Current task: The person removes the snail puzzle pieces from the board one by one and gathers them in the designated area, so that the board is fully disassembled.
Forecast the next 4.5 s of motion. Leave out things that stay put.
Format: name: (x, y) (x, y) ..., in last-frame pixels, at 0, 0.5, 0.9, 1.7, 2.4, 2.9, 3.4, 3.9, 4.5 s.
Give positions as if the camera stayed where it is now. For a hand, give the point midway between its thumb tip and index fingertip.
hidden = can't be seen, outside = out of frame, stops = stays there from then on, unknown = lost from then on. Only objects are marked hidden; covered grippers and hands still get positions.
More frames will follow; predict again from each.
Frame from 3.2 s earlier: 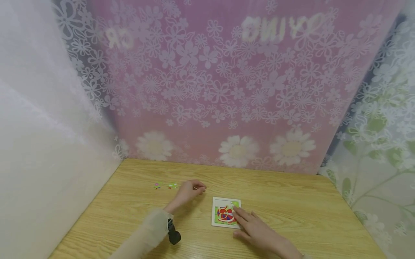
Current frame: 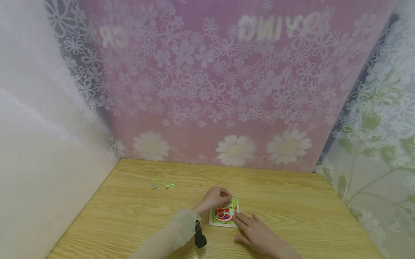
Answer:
green corner puzzle piece: (233, 203) (232, 201) (226, 195) (209, 191) (189, 182) (189, 184) (191, 185) stops
left hand: (236, 198) (235, 195) (229, 190) (212, 186) (192, 179) (192, 180) (195, 184) (196, 180) (206, 186)

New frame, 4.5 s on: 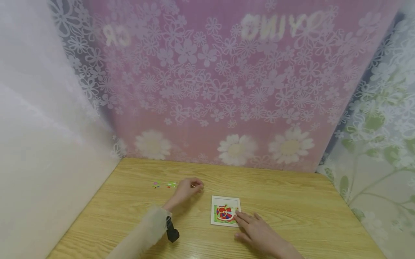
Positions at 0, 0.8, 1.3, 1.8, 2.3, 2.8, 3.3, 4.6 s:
red and green edge puzzle piece: (219, 209) (219, 209) (219, 209) (219, 209) (219, 209) (219, 210) (219, 209) (212, 198)
left hand: (208, 186) (219, 194) (223, 199) (222, 201) (223, 202) (224, 204) (225, 204) (215, 194)
right hand: (238, 224) (233, 223) (226, 230) unknown

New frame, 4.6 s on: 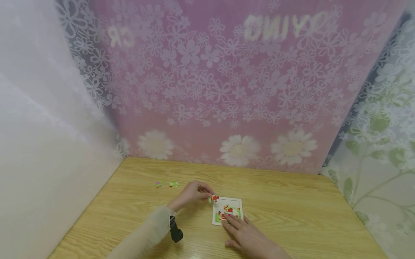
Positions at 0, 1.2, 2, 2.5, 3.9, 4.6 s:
red and green edge puzzle piece: (213, 199) (170, 191) (155, 196) (156, 196) hidden (156, 195)
left hand: (217, 195) (174, 188) (161, 191) (160, 191) (189, 176) (220, 186)

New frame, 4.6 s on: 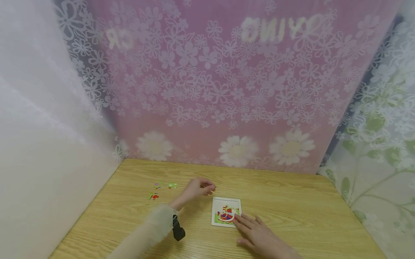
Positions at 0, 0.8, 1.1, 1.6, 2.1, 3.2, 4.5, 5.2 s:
red, purple and yellow puzzle piece: (226, 212) (226, 212) (226, 212) (227, 211) (227, 211) (215, 201) (182, 191) (171, 198)
left hand: (219, 187) (233, 201) (233, 201) (233, 204) (234, 203) (221, 193) (187, 184) (178, 191)

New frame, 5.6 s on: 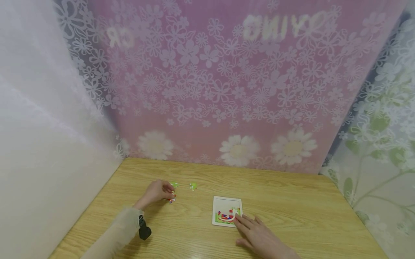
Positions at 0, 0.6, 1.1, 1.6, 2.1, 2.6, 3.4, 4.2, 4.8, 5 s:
white and green snail-face puzzle piece: (235, 212) (235, 212) (235, 212) (235, 212) (235, 212) (235, 212) (235, 212) (233, 201) (219, 199) (212, 197)
left hand: (179, 194) (180, 181) (194, 181) (214, 184) (232, 194) (238, 202) (239, 207) (235, 197) (222, 194) (215, 192)

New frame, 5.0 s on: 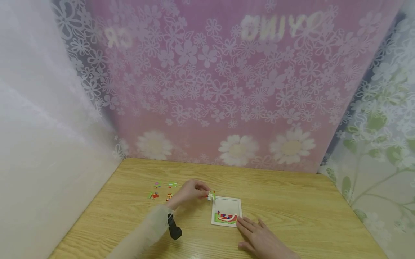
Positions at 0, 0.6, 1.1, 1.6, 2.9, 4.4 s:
white and green snail-face puzzle piece: (211, 196) (192, 189) (188, 196) (190, 198) hidden (190, 198)
left hand: (214, 192) (196, 185) (193, 192) (195, 197) (220, 201) (224, 212)

